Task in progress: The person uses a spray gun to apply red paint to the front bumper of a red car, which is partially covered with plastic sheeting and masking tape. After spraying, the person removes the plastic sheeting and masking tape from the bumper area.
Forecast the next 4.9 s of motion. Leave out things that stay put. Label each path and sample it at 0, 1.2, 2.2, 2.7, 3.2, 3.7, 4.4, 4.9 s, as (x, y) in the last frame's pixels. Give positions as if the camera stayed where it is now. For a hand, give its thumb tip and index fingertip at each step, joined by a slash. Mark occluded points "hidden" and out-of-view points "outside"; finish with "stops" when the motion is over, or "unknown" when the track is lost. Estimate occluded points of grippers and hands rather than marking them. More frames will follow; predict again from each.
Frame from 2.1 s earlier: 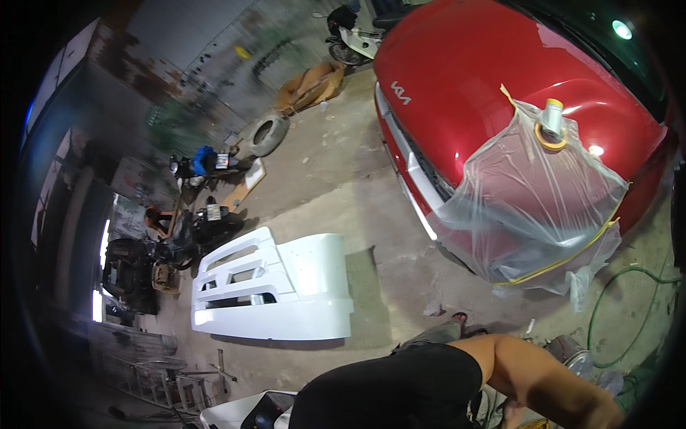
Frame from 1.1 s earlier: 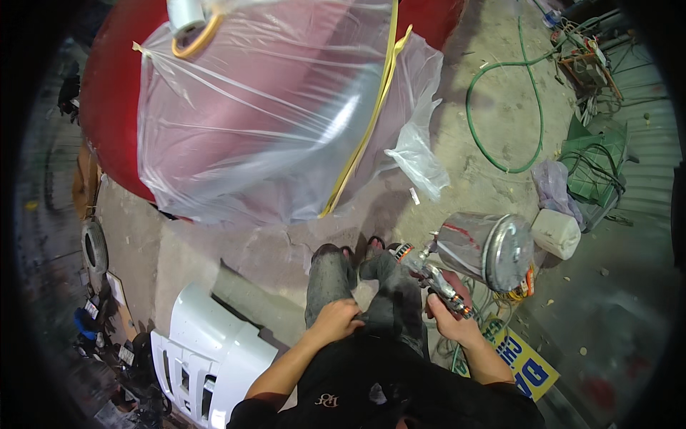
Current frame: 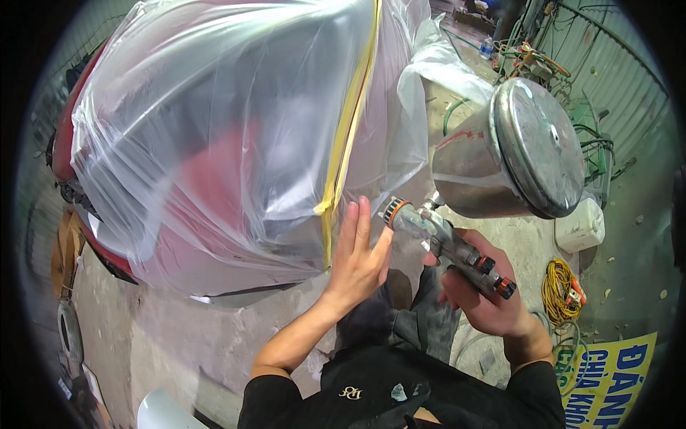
metal spray gun with paint cup: (439, 227) (429, 230) (400, 277) (440, 282) (543, 364) outside outside outside
left hand: (383, 249)/(386, 230) (377, 238)/(379, 213) (376, 316)/(391, 305) (425, 345)/(436, 343) (470, 400)/(474, 405) (594, 339)/(606, 329) outside outside
right hand: (440, 280)/(438, 241) (433, 282)/(430, 243) (388, 321)/(401, 292) (411, 322)/(432, 298) (513, 382)/(524, 370) outside outside outside

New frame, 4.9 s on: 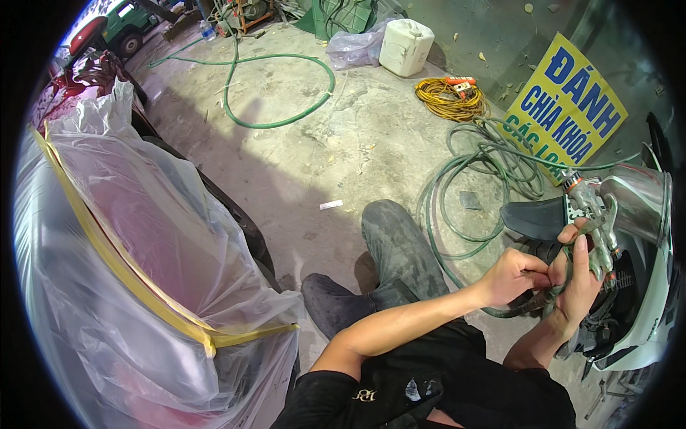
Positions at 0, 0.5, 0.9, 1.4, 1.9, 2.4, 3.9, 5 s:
metal spray gun with paint cup: (595, 212) (570, 212) (564, 208) (583, 176) (587, 170) (597, 169) (583, 169) (585, 173)
left hand: (544, 283)/(551, 278) (519, 77)/(544, 88) (500, 86)/(528, 102) (461, 176)/(468, 165) (529, 215)/(539, 217) (542, 236)/(546, 242) (472, 97)/(497, 90) (331, 104)/(385, 73)
right hand: (583, 237)/(580, 218) (560, 246)/(556, 224) (556, 242)/(549, 220) (567, 196)/(563, 183) (569, 187)/(568, 172) (578, 188)/(576, 173) (568, 192)/(563, 178) (568, 198)/(564, 178)

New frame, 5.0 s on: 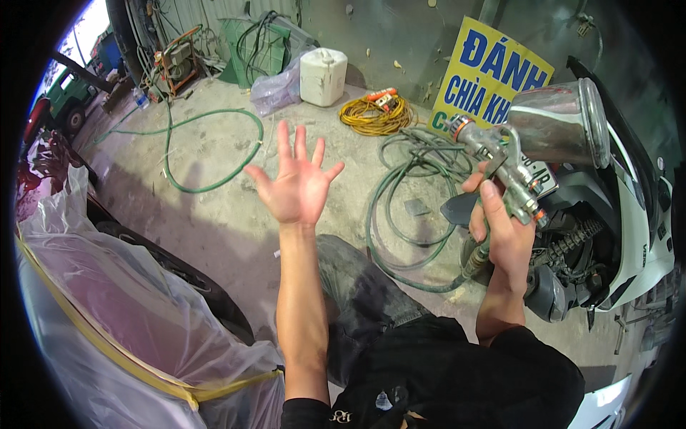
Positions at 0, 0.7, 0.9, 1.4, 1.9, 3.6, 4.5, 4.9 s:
metal spray gun with paint cup: (501, 153) (467, 157) (464, 146) (480, 120) (469, 160) (424, 147) (444, 134) (450, 131)
left hand: (242, 166)/(287, 121) (332, 244)/(317, 228) (349, 260)/(335, 245) (444, 194)/(453, 185) (348, 45)/(405, 58) (428, 226)/(440, 219) (422, 233)/(439, 230) (428, 241)/(441, 239)
right hand: (487, 185)/(480, 166) (454, 181)/(450, 170) (448, 165)/(447, 163) (465, 147)/(461, 140) (458, 195)/(452, 175) (417, 173)/(411, 176) (433, 154)/(430, 166) (439, 149)/(437, 157)

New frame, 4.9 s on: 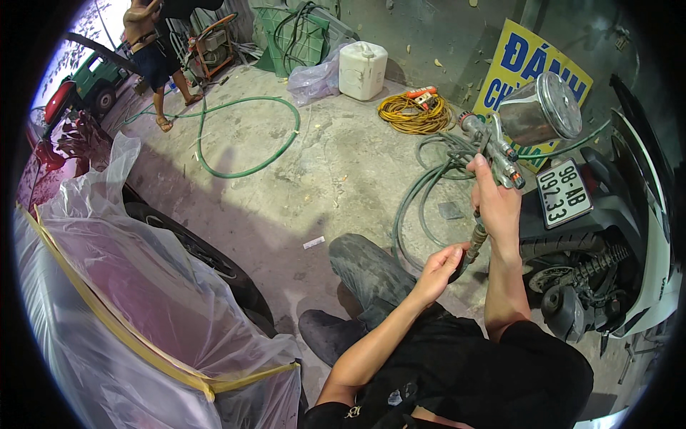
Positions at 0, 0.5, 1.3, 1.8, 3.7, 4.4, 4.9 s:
metal spray gun with paint cup: (491, 139) (424, 202) (398, 240) (332, 253) (337, 382) (344, 377) (338, 361)
left hand: (459, 249)/(471, 247) (401, 293)/(400, 283) (346, 352)/(333, 345) (300, 334)/(275, 316) (287, 416)/(288, 414) (286, 418)/(288, 416) (299, 403)/(301, 403)
right hand: (479, 157)/(476, 165) (420, 222)/(422, 223) (406, 258)/(404, 256) (349, 276)/(343, 272) (367, 396)/(358, 385) (387, 388)/(362, 375) (373, 372)/(353, 363)

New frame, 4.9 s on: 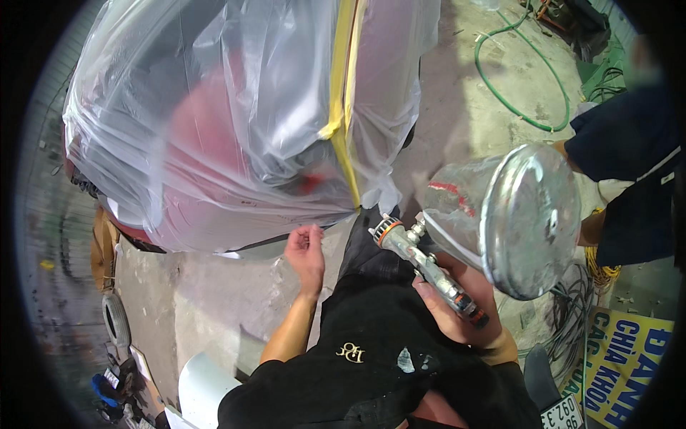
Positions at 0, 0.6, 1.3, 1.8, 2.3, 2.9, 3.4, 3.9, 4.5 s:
metal spray gun with paint cup: (420, 254) (442, 208) (466, 161) (414, 192) (406, 177) (424, 259) (311, 341) (360, 239) (355, 229)
left hand: (315, 226)/(315, 228) (416, 237)/(413, 213) (476, 332)/(505, 303) (482, 346)/(502, 337) (490, 333)/(511, 318) (389, 309)/(381, 271) (308, 380)/(284, 334) (264, 348)/(250, 304) (265, 350)/(250, 307)
right hand: (420, 297)/(425, 271) (448, 257)/(461, 229) (434, 243)/(452, 205) (403, 250)/(419, 212) (402, 236)/(417, 203) (411, 342)/(421, 307) (264, 405)/(286, 382) (319, 276)/(340, 267) (294, 275)/(344, 258)

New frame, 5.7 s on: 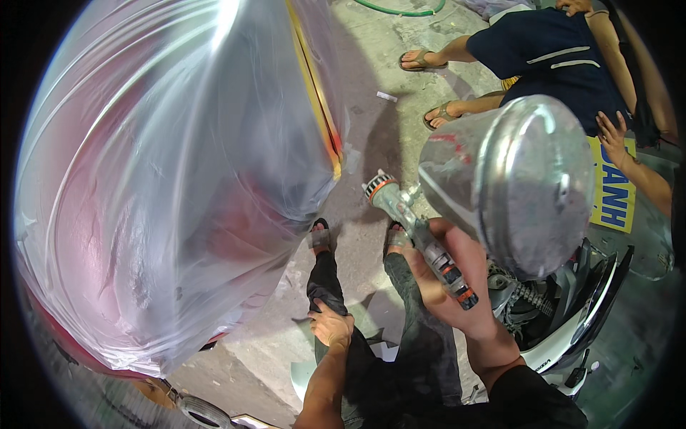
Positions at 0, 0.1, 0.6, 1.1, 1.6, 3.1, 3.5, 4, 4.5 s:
metal spray gun with paint cup: (413, 221) (412, 226) (414, 218) (419, 210) (418, 202) (458, 233) (441, 230) (443, 128) (432, 110)
left hand: (346, 318)/(314, 301) (346, 318)/(314, 301) (345, 316)/(314, 299) (346, 315)/(314, 299) (344, 315)/(312, 297) (288, 52)/(316, 25) (285, 46)/(303, 22) (282, 14)/outside (282, 16)/outside
right hand: (409, 260)/(423, 242) (408, 262)/(422, 244) (410, 262)/(425, 236) (417, 261)/(432, 237) (418, 248)/(423, 219) (471, 279)/(473, 254) (455, 285)/(451, 248) (456, 190)/(455, 155) (447, 173)/(445, 128)

